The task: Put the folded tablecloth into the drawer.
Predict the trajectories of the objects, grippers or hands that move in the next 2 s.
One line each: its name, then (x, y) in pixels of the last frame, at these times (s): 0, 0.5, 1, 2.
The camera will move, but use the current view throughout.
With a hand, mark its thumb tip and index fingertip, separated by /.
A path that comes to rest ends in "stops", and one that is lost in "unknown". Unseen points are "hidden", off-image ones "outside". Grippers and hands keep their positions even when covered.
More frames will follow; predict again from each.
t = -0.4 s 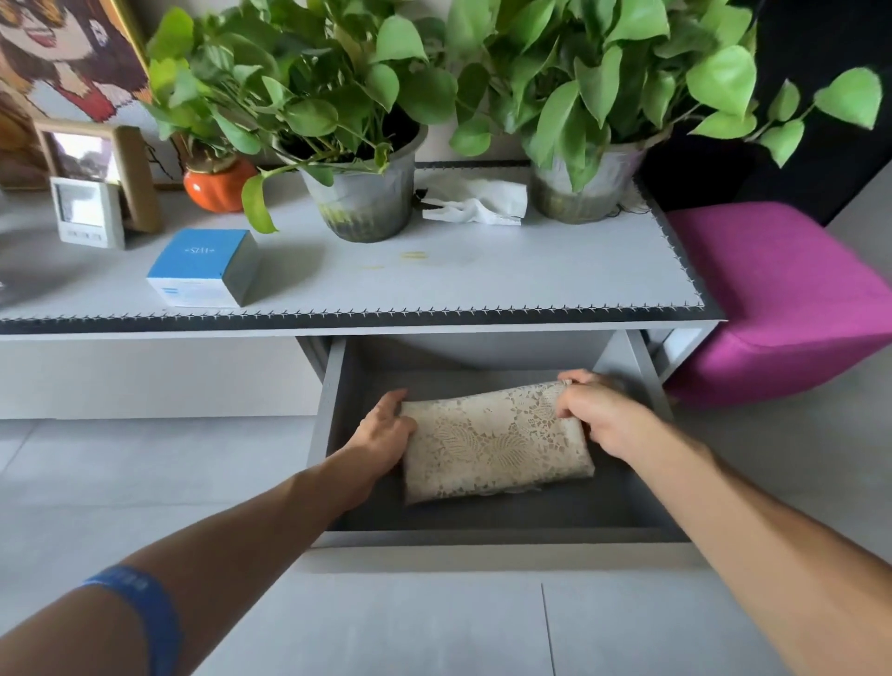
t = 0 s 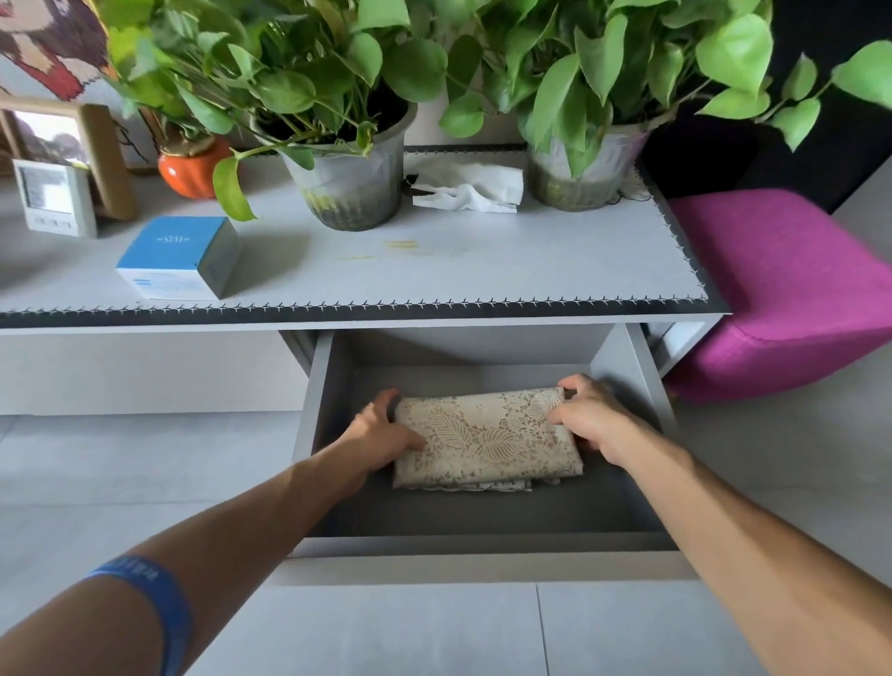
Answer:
left hand: (422, 441)/(400, 389) (418, 467)/(440, 444) (316, 612)/(342, 595) (354, 367)/(346, 347)
right hand: (545, 425)/(558, 387) (541, 456)/(519, 434) (682, 608)/(648, 567) (668, 287)/(635, 335)

